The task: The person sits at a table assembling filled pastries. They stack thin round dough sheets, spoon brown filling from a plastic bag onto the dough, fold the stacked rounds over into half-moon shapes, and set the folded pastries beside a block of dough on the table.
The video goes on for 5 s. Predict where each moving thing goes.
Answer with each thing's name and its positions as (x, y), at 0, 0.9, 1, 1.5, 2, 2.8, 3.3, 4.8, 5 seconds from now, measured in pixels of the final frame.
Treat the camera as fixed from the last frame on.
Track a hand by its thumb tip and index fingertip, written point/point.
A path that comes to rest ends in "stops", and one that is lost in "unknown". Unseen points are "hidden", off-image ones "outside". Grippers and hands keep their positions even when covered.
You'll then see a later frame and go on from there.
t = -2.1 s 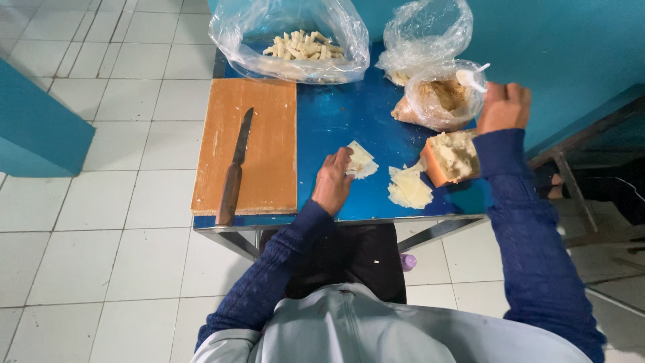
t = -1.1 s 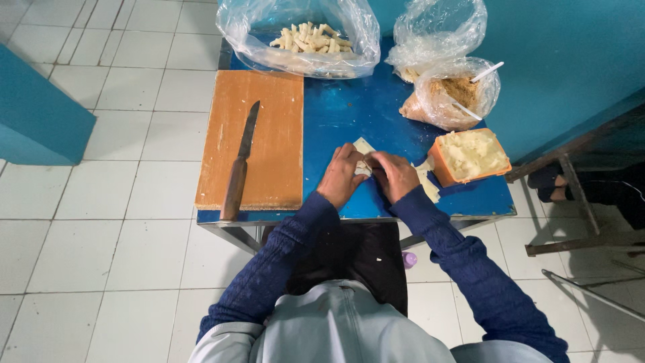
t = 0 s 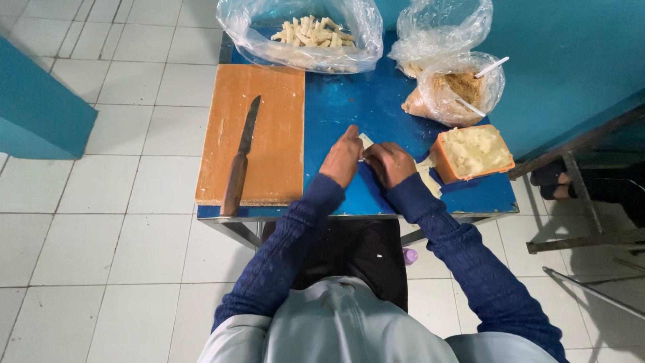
small dough wrapper: hidden (364, 150) (364, 150) (364, 150) (366, 149) (355, 179) stops
left hand: (357, 149)/(357, 151) (353, 154)/(344, 142) (353, 155)/(345, 141) (345, 149)/(346, 141) (357, 140)/(353, 138) (335, 170)/(334, 156) (341, 177)/(334, 151) (345, 173)/(331, 150) (346, 184)/(335, 153)
right hand: (366, 159)/(369, 156) (374, 125)/(360, 99) (362, 136)/(355, 100) (409, 17)/outside (416, 183)/(420, 180) (356, 194)/(355, 190) (372, 188)/(365, 178) (369, 189)/(376, 168) (367, 191)/(378, 169)

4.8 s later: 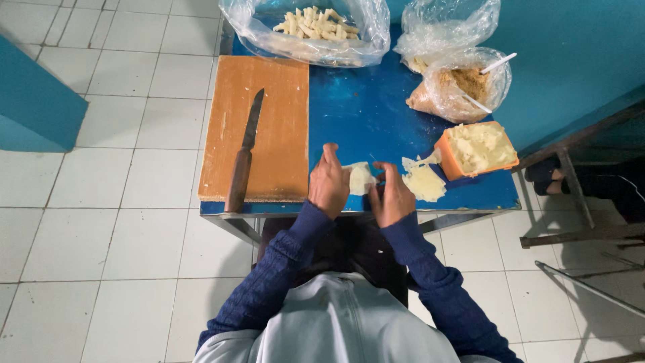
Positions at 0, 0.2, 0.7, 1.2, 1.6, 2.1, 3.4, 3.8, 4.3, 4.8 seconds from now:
white plastic spoon: (475, 102) (475, 102) (470, 103) (469, 104) (488, 97) (485, 100) (414, 153) (371, 182) (465, 130) (479, 103)
left hand: (347, 168)/(334, 145) (348, 179)/(337, 148) (344, 180)/(334, 151) (344, 180)/(333, 147) (340, 177)/(330, 146) (341, 177)/(333, 146) (338, 175)/(331, 146) (340, 174)/(334, 146) (344, 176)/(342, 148) (357, 192)/(361, 164)
right hand: (371, 185)/(379, 164) (369, 187)/(381, 165) (474, 104)/(478, 101) (472, 100)/(474, 99) (503, 108)/(499, 102) (502, 108)/(499, 104) (442, 168)/(435, 159) (397, 194)/(394, 188) (480, 143)/(482, 146) (383, 195)/(386, 182)

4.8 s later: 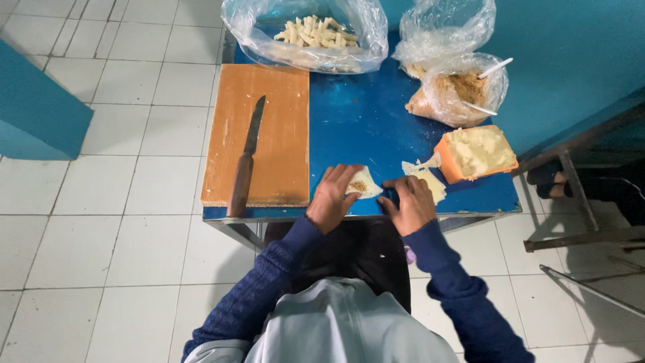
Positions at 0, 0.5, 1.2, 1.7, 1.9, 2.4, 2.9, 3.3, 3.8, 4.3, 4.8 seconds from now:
left hand: (358, 196)/(361, 168) (366, 206)/(370, 181) (360, 204)/(365, 175) (361, 204)/(365, 175) (359, 204)/(363, 172) (353, 183)/(355, 179) (352, 185)/(354, 179) (353, 176)/(352, 176) (349, 184)/(351, 185) (352, 188)/(351, 184) (353, 186)/(354, 180)
right hand: (384, 199)/(386, 186) (378, 189)/(380, 182) (372, 195)/(374, 176) (368, 199)/(371, 182) (370, 198)/(366, 183) (369, 181)/(371, 178) (360, 196)/(362, 185) (360, 188)/(364, 183) (361, 194)/(362, 187) (361, 192)/(365, 185) (367, 190)/(366, 182)

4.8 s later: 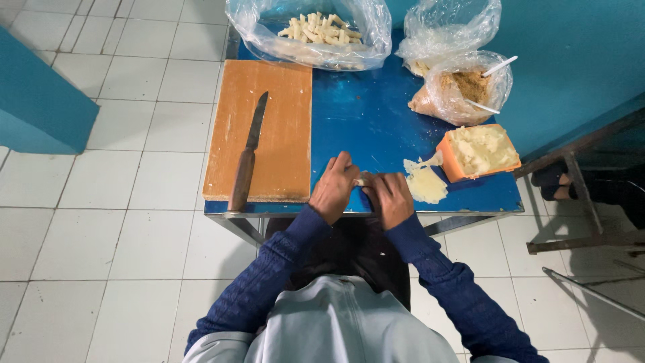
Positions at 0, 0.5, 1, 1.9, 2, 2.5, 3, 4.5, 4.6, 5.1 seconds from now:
small dough wrapper: (360, 182) (361, 173) (363, 167) hidden hidden hidden hidden hidden hidden hidden
clear plastic wrapper bag: (448, 30) (448, 30) (448, 30) (448, 30) (448, 30) (461, 9) (459, 15) (392, 166) (391, 153) (391, 114)
stack of round dough sheets: (419, 68) (419, 68) (419, 68) (419, 68) (419, 68) (419, 68) (419, 68) (374, 197) (352, 169) (344, 152)
left hand: (355, 183)/(356, 177) (354, 171)/(356, 170) (351, 174)/(346, 150) (359, 184)/(346, 162) (360, 188)/(351, 165) (360, 202)/(357, 179) (356, 209)/(353, 189) (377, 158)/(375, 119) (354, 121)/(353, 103) (331, 141)/(335, 139)
right hand: (368, 187)/(368, 179) (379, 186)/(364, 170) (372, 172)/(371, 162) (414, 22)/(410, 2) (448, 22)/(437, 15) outside (460, 42)/(447, 44) (395, 152)/(387, 134) (380, 133)/(370, 124) (397, 116)/(388, 99)

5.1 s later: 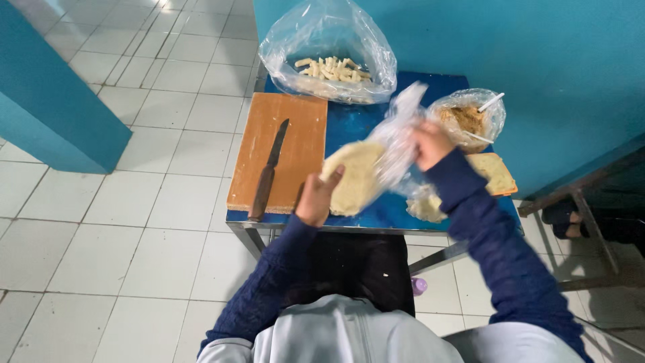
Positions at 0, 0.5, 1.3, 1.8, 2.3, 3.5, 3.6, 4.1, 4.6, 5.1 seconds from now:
clear plastic wrapper bag: (397, 139) outside (437, 61) stops
stack of round dough sheets: (354, 177) (351, 162) (363, 171) (377, 196) (352, 185) (340, 190) (336, 189) (326, 184) (321, 178) (332, 178)
left hand: (343, 165)/(347, 164) (337, 166)/(339, 156) (343, 169)/(347, 163) (324, 169)/(360, 166) (335, 199)/(368, 182) (323, 199)/(333, 184) (318, 198)/(327, 183) (322, 202)/(320, 179) (318, 198)/(306, 176) (325, 213)/(316, 169)
right hand: (403, 144)/(395, 129) outside (390, 98)/(382, 73) (391, 185)/(376, 174) (357, 195)/(364, 190) (349, 196)/(346, 197) (363, 190)/(359, 189) (340, 174)/(340, 173) (372, 169)/(357, 167) (344, 167)/(350, 169)

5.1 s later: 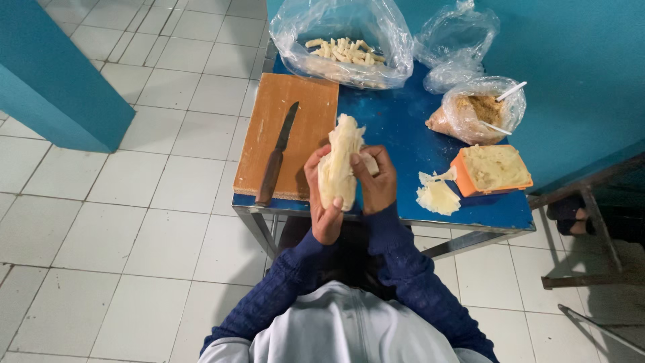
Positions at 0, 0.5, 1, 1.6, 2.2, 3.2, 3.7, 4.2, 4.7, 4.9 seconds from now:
stack of round dough sheets: (340, 164) (347, 176) (348, 175) (350, 159) (344, 157) (220, 114) (257, 124) (290, 129) (288, 141) (290, 139)
wooden cutting board: (288, 135) (288, 135) (288, 135) (288, 135) (288, 135) (288, 135) (300, 137) stops
knife with wooden handle: (278, 151) (278, 151) (278, 151) (278, 151) (278, 151) (278, 151) (292, 155) (294, 169) (290, 173) (290, 173)
torn dough scrap: (369, 163) (389, 161) (387, 158) (385, 155) (380, 153) (444, 167) (437, 173) stops
triangular dough wrapper: hidden hidden hidden hidden hidden hidden (429, 200) (464, 194) (374, 186) (374, 186)
left hand: (334, 201)/(325, 155) (332, 176)/(330, 159) (341, 179)/(337, 168) (341, 171)/(333, 156) (338, 172)/(330, 157) (189, 109)/(201, 91) (227, 120)/(242, 105) (267, 117)/(267, 105) (268, 128)/(254, 119) (270, 131)/(251, 110)
right hand: (353, 154)/(359, 156) (379, 150)/(387, 148) (381, 145)/(384, 147) (365, 169)/(387, 159) (376, 168)/(385, 160) (460, 168)/(453, 156) (438, 200)/(435, 189) (472, 191)/(471, 188) (436, 204)/(438, 196) (449, 203)/(451, 199)

